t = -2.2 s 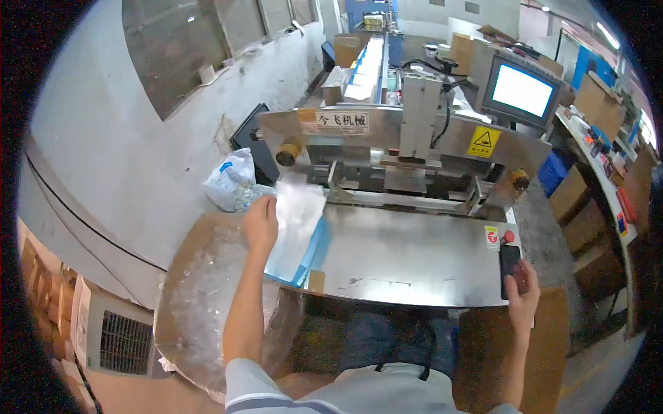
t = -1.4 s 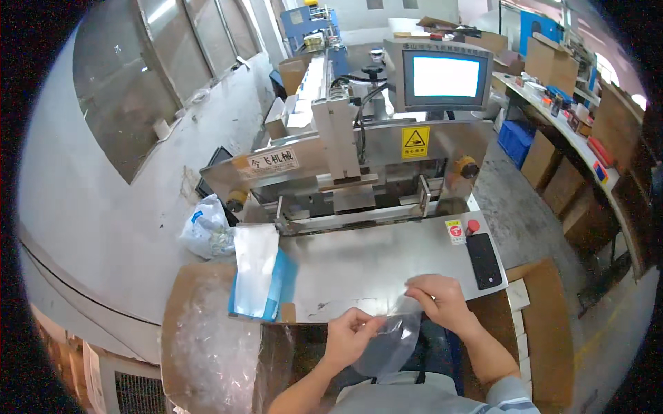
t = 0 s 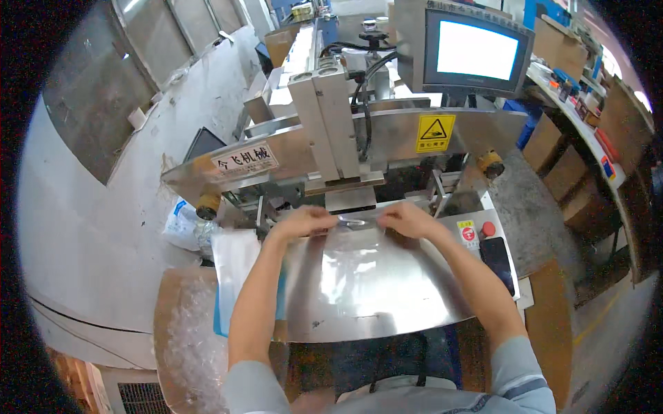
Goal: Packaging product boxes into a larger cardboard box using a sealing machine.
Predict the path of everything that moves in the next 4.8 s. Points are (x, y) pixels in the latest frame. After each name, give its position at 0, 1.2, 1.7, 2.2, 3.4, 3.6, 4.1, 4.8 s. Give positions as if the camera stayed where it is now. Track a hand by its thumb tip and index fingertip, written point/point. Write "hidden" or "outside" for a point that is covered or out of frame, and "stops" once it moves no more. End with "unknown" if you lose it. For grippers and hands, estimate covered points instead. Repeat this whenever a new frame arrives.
clear plastic bag: (354, 259) (357, 239) (354, 241) hidden hidden hidden hidden hidden
wrapped white napkin pack: hidden hidden hidden (353, 242) (409, 298) (414, 307) (416, 310) (392, 364)
left hand: (339, 221)/(333, 228) (387, 294)/(369, 274) (363, 287)/(330, 270) (349, 288)/(311, 275) (352, 262)/(351, 252) (374, 248)/(362, 225) (344, 258)/(345, 253) (359, 341)/(379, 327)
right hand: (385, 222)/(387, 223) (361, 210)/(365, 192) (356, 204)/(360, 184) (385, 205)/(385, 192) (426, 296)/(433, 254) (434, 318)/(432, 274) (435, 327)/(435, 285) (429, 366)/(424, 356)

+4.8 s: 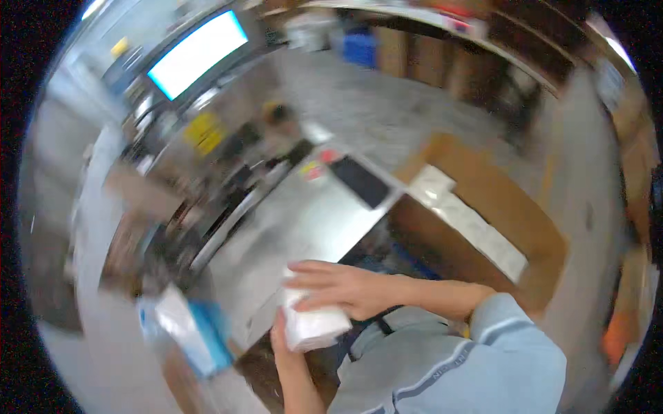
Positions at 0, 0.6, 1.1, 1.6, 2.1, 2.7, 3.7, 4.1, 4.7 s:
wrapped white napkin pack: (313, 316) (483, 196) (459, 209) (459, 203) (459, 203) (459, 203) (459, 203) (459, 203) hidden
clear plastic bag: hidden hidden hidden hidden (187, 316) (295, 300) (321, 300) (290, 294) (234, 237)
left hand: (276, 311)/(293, 292) (330, 243)/(305, 226) (308, 251)/(288, 237) (187, 306)/(176, 303) (171, 326)/(169, 325) (279, 308)/(277, 302) (315, 304)/(313, 294) (270, 290)/(271, 290) (213, 232)/(209, 235)
right hand: (333, 300)/(305, 293) (491, 199)/(489, 198) (462, 203)/(463, 211) (470, 204)/(469, 202) (420, 188)/(416, 181) (294, 282)/(298, 275) (326, 291)/(327, 279) (299, 266)/(305, 261) (243, 199)/(245, 192)

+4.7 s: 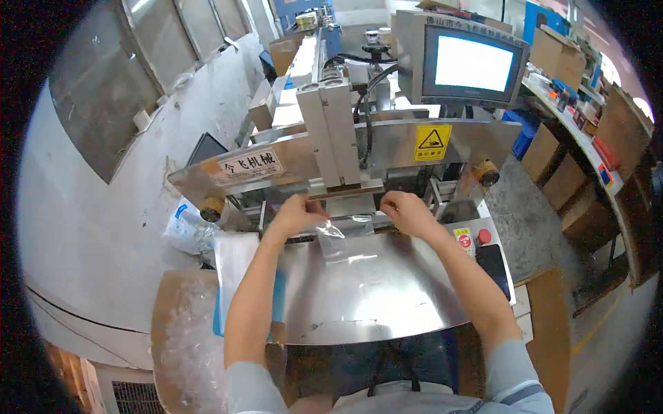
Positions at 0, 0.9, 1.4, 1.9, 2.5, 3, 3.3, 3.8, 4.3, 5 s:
clear plastic bag: (347, 238) (361, 286) (341, 251) (354, 227) (355, 241) (353, 243) hidden hidden hidden hidden
wrapped white napkin pack: hidden hidden hidden hidden hidden hidden (354, 245) (354, 245) (351, 244) (430, 308)
left hand: (329, 218)/(320, 216) (343, 265)/(336, 262) (334, 206)/(328, 202) (334, 197)/(331, 202) (380, 299)/(358, 278) (372, 296)/(344, 276) (360, 293)/(324, 276) (352, 289)/(322, 273) (334, 237)/(330, 241) (376, 278)/(366, 257)
right hand: (382, 211)/(385, 206) (384, 265)/(388, 264) (375, 209)/(379, 207) (380, 197)/(383, 195) (361, 224)/(359, 202) (360, 206)/(362, 197) (364, 203)/(363, 196) (395, 256)/(397, 234) (371, 251)/(376, 232) (443, 315)/(447, 281)

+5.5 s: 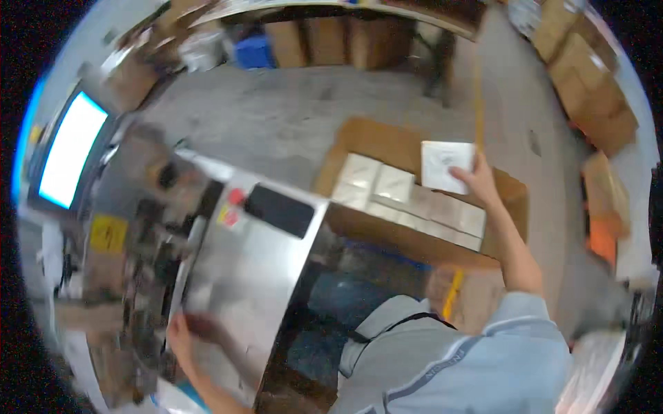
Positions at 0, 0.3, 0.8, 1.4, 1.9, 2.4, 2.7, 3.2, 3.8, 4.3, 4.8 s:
wrapped white napkin pack: (448, 167) (451, 207) (388, 213) hidden hidden hidden hidden hidden hidden hidden hidden
clear plastic bag: hidden hidden hidden (196, 402) (192, 391) (265, 364) (294, 381) (283, 359) (223, 331) (193, 317) (205, 313)
left hand: (182, 319)/(187, 323) (197, 345)/(196, 337) (192, 380)/(189, 373) (182, 404)/(182, 410) (197, 389)/(190, 383) (263, 374)/(259, 370) (275, 363)/(279, 364) (277, 360)/(271, 354) (199, 336)/(204, 332) (167, 304)/(161, 303) (253, 332)/(229, 333)
right hand: (452, 172)/(465, 152) (458, 207)/(456, 207) (399, 217)/(402, 226) (388, 183)/(385, 179) (278, 275)/(248, 242) (270, 367)/(251, 347) (266, 349)/(264, 342) (282, 353)/(279, 343) (210, 296)/(216, 290) (180, 297)/(172, 286) (181, 296)/(169, 283)

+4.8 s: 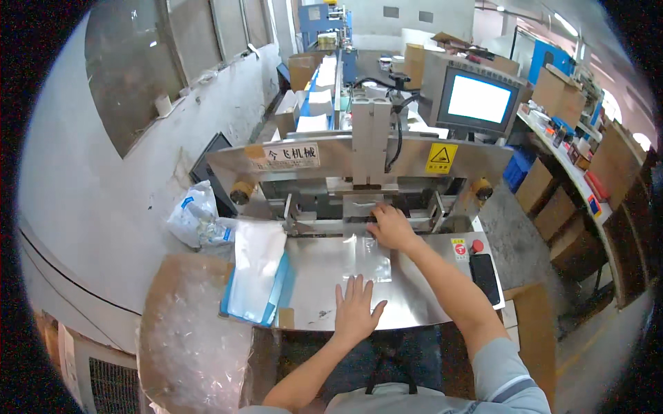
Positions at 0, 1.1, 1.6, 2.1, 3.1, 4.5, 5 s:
wrapped white napkin pack: hidden (368, 244) (368, 244) (373, 250) (533, 378) hidden hidden
clear plastic bag: hidden hidden hidden hidden hidden (285, 233) (388, 344)
left hand: (387, 304)/(372, 284) (366, 296)/(342, 278) (353, 262)/(335, 254) (376, 264)/(355, 248) (348, 230)/(343, 229) (271, 248)/(273, 242) (376, 325)/(372, 327)
right hand: (374, 228)/(378, 212) (389, 221)/(393, 210) (395, 257)/(398, 242) (399, 258)/(397, 245) (533, 379)/(535, 377) (496, 295)/(501, 275) (414, 309)/(416, 307)

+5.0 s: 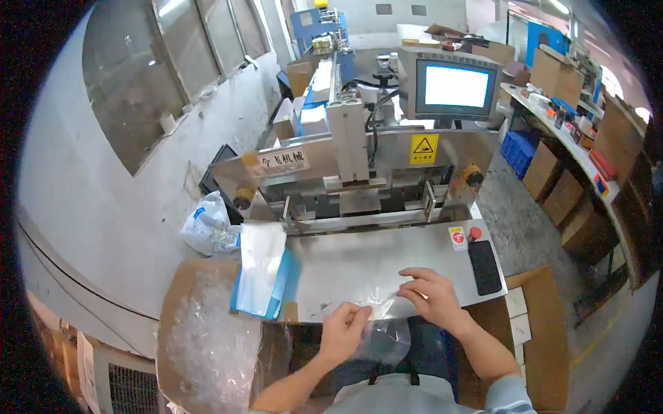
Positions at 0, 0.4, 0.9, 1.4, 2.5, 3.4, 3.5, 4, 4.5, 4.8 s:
clear plastic bag: (381, 331) (389, 321) (389, 320) (371, 284) (359, 242) (360, 243) (360, 241) hidden hidden hidden
left hand: (370, 313)/(367, 316) (389, 320)/(393, 303) (382, 316)/(382, 313) (354, 261)/(351, 264) (376, 290)/(358, 273) (373, 292)/(357, 275) (371, 291)/(353, 274) (360, 288)/(333, 272) (359, 281)/(335, 265) (345, 240)/(334, 240)
right hand: (403, 296)/(406, 294) (404, 320)/(403, 315) (407, 312)/(408, 309) (398, 258)/(399, 259) (357, 228)/(369, 201) (356, 217)/(368, 194) (356, 214)/(367, 193) (358, 210)/(366, 195) (398, 249)/(400, 240) (384, 241)/(388, 234)

